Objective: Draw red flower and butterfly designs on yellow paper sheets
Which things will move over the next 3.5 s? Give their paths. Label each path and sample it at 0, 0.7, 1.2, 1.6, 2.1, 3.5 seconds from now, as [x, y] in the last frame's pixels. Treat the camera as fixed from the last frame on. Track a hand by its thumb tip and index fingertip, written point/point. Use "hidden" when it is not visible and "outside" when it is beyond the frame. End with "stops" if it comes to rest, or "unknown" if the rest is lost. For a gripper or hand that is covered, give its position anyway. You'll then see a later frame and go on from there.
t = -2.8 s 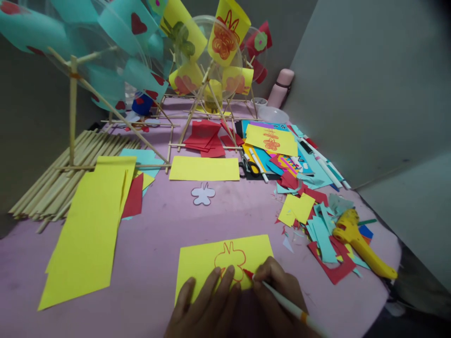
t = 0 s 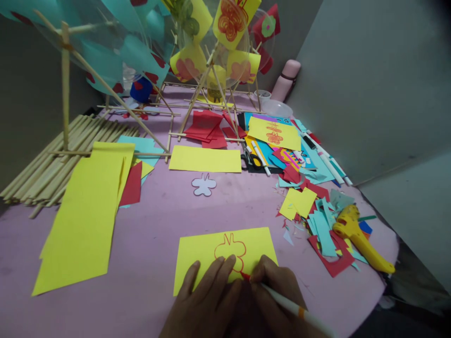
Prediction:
white marker with red tip and orange band: [289, 306] [281, 306] [278, 308] [279, 307] [283, 305] [277, 274]
left hand: [243, 316]/[240, 283] [240, 309]/[239, 280] [236, 305]/[239, 279] [238, 310]/[238, 281] [241, 313]/[238, 280] [209, 293]/[210, 279]
right hand: [253, 283]/[261, 294] [251, 285]/[251, 293] [245, 285]/[251, 292] [247, 285]/[253, 294] [255, 282]/[256, 292] [245, 251]/[247, 258]

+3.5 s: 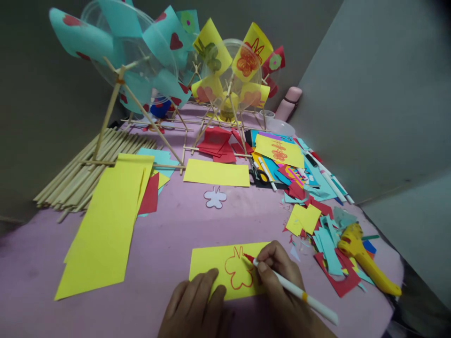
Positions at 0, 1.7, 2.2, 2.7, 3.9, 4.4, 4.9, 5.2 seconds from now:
white marker with red tip and orange band: [290, 287] [272, 285] [273, 287] [274, 291] [272, 292] [271, 293] [270, 295] [269, 297]
right hand: [259, 263]/[260, 271] [246, 262]/[248, 269] [246, 263]/[249, 270] [246, 268]/[249, 276] [246, 269]/[249, 276] [245, 272]/[246, 277] [244, 273]/[244, 276] [243, 275]/[241, 278]

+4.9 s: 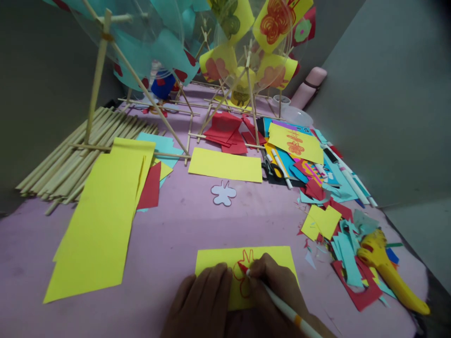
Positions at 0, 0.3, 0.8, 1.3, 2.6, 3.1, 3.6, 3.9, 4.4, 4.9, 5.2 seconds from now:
white marker with red tip and orange band: [283, 308] [282, 310] [282, 312] [283, 314] [294, 320] [298, 320] [292, 297] [288, 295] [287, 295] [285, 293] [297, 292]
left hand: [227, 307]/[229, 276] [227, 308]/[228, 275] [225, 307]/[228, 275] [226, 308]/[228, 275] [229, 307]/[231, 285] [230, 313]/[234, 288] [228, 306]/[229, 275] stops
right hand: [254, 279]/[253, 283] [252, 281]/[250, 285] [249, 285]/[249, 289] [249, 287]/[248, 292] [261, 293]/[264, 303] [265, 292]/[267, 305] [263, 267]/[262, 274] [259, 266]/[258, 273] [259, 266]/[257, 272] [258, 265]/[258, 273] [264, 264]/[264, 272]

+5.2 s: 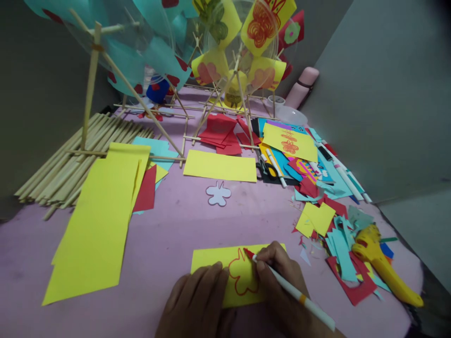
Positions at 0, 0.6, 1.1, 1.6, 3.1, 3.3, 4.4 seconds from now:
white marker with red tip and orange band: [290, 288] [293, 271] [298, 272] stops
left hand: [225, 303]/[226, 273] [238, 285]/[235, 255] [234, 282]/[237, 259] stops
right hand: [258, 262]/[259, 270] [262, 258]/[266, 267] [265, 254]/[270, 266] [264, 255]/[267, 264] [264, 256]/[268, 266] [263, 256]/[266, 264] [263, 258]/[270, 266]

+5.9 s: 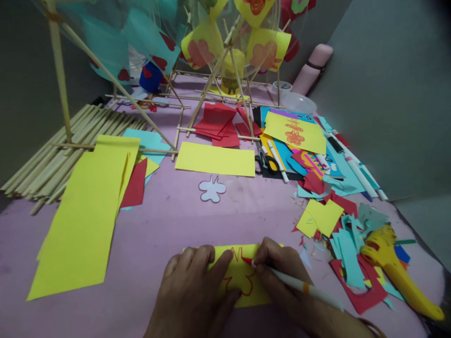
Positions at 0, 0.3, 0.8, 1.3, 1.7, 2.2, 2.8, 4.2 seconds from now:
white marker with red tip and orange band: [293, 284] [298, 274] [292, 280] [290, 280] [292, 280] [289, 280] [288, 280] [289, 285]
right hand: [259, 268]/[265, 277] [263, 259]/[269, 270] [257, 258]/[260, 269] [256, 258]/[259, 267] [256, 258]/[260, 266] [254, 259]/[257, 266] [254, 258]/[257, 267] [256, 265]/[258, 274]

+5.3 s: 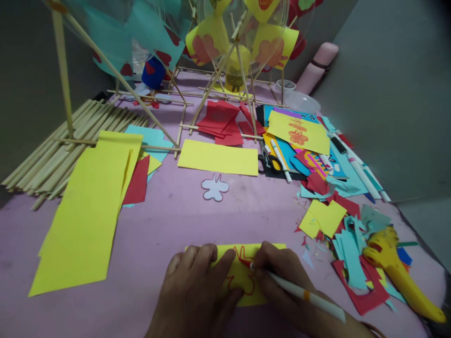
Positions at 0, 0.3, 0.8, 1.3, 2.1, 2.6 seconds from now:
white marker with red tip and orange band: [293, 289] [296, 286] [287, 286] [284, 285] [286, 287] [289, 289]
right hand: [259, 271]/[261, 279] [258, 267]/[262, 277] [252, 264]/[254, 269] [251, 263]/[253, 269] [253, 265]/[255, 271] [254, 269]/[257, 275]

